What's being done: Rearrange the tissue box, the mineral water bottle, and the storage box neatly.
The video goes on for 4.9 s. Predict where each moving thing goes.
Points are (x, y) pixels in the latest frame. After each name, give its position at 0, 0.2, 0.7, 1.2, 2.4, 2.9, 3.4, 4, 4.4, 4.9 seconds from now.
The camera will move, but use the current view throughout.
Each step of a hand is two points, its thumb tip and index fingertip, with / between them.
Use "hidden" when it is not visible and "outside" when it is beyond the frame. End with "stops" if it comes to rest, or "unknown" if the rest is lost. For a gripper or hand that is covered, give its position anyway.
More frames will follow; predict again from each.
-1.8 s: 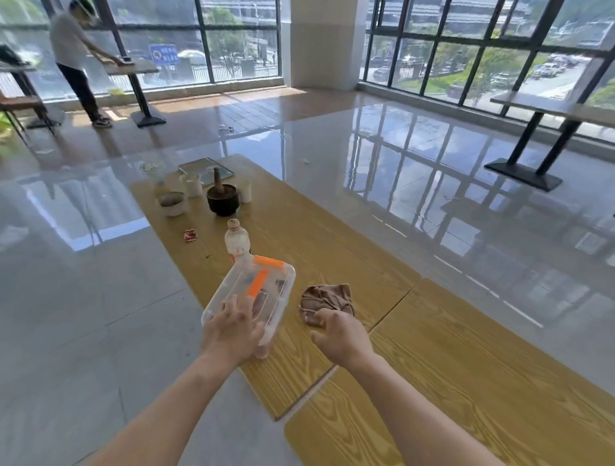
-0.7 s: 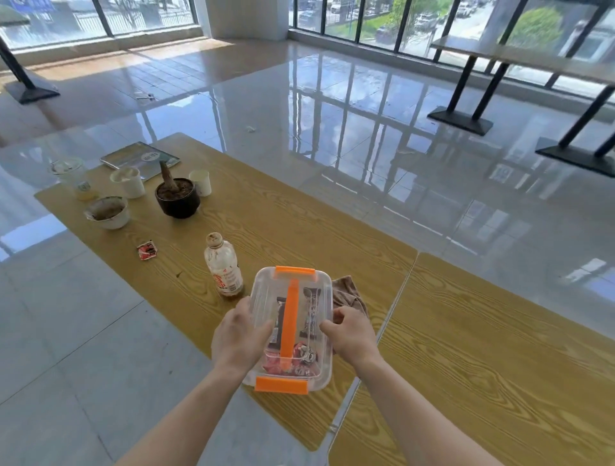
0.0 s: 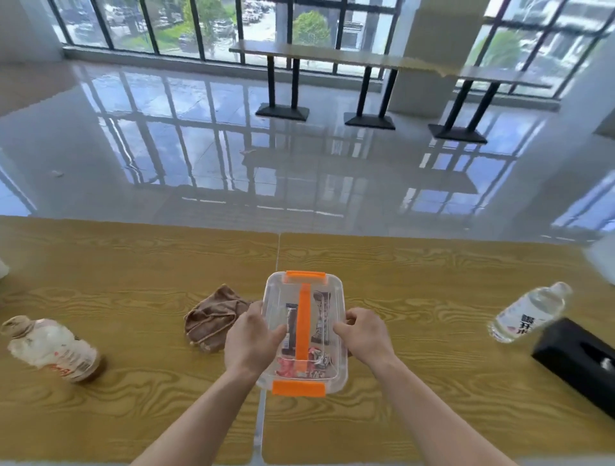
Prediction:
clear storage box with orange handle: (304, 332) (346, 336) (450, 346) (473, 338) (479, 333) (475, 329) (474, 329) (461, 311) stops
left hand: (285, 320)/(272, 309) (330, 318)/(316, 304) (439, 327)/(422, 312) (466, 322)/(436, 295) (461, 306)/(445, 275) (460, 303)/(442, 272) (461, 303)/(444, 272) (502, 312)/(495, 275) (584, 315)/(576, 272) outside
right hand: (336, 325)/(339, 333) (382, 334)/(388, 344) (488, 345)/(495, 357) (515, 338)/(522, 348) (534, 338)/(533, 347) (529, 333)/(530, 343) (529, 332)/(528, 331) (563, 327)/(564, 323) outside outside

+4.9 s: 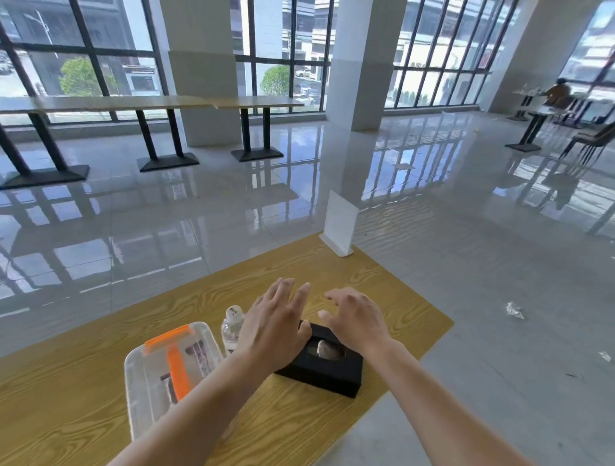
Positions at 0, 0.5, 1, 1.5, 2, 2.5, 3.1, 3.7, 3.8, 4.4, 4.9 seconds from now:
black tissue box: (325, 359) (325, 359) (329, 353) (334, 340) (334, 318) (332, 304) (324, 283) (319, 276) (318, 271) (310, 260) (309, 257)
left hand: (309, 316)/(307, 278) (330, 323)/(326, 292) (311, 339)/(298, 312) (318, 328)/(299, 308) (322, 312)/(299, 297) (324, 303)/(298, 287) (318, 282)/(294, 271) (306, 268)/(286, 260) (305, 263)/(287, 255) (296, 258)/(275, 252) (299, 260)/(283, 249)
right hand: (321, 307)/(327, 290) (349, 303)/(354, 288) (351, 336)/(370, 326) (352, 321)/(367, 306) (350, 298)/(359, 281) (346, 284)/(354, 270) (338, 264)/(344, 252) (336, 259)/(341, 256) (335, 255)/(339, 253) (335, 247)/(335, 246) (334, 243)/(333, 244)

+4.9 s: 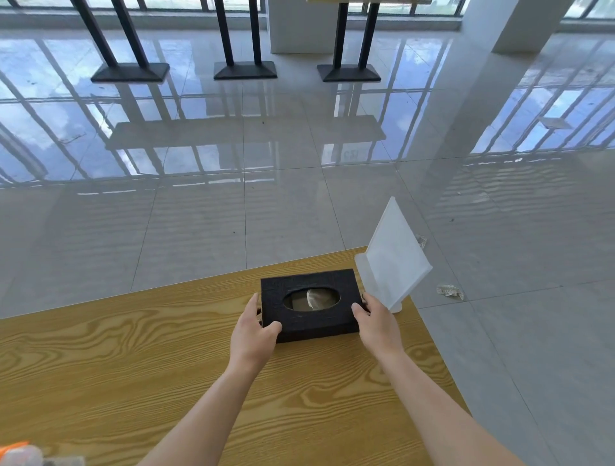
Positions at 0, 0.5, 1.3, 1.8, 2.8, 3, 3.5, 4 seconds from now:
left hand: (277, 324)/(262, 291) (282, 325)/(265, 292) (288, 325)/(267, 295) (291, 322)/(269, 293) (290, 320)/(270, 289) (291, 321)/(272, 288) (291, 321)/(272, 288) (281, 319)/(257, 287)
right hand: (355, 301)/(357, 295) (364, 316)/(367, 304) (377, 340)/(379, 324) (363, 311)/(373, 299) (366, 315)/(373, 300) (368, 316)/(370, 302) (369, 316)/(372, 301) (386, 324)/(387, 309)

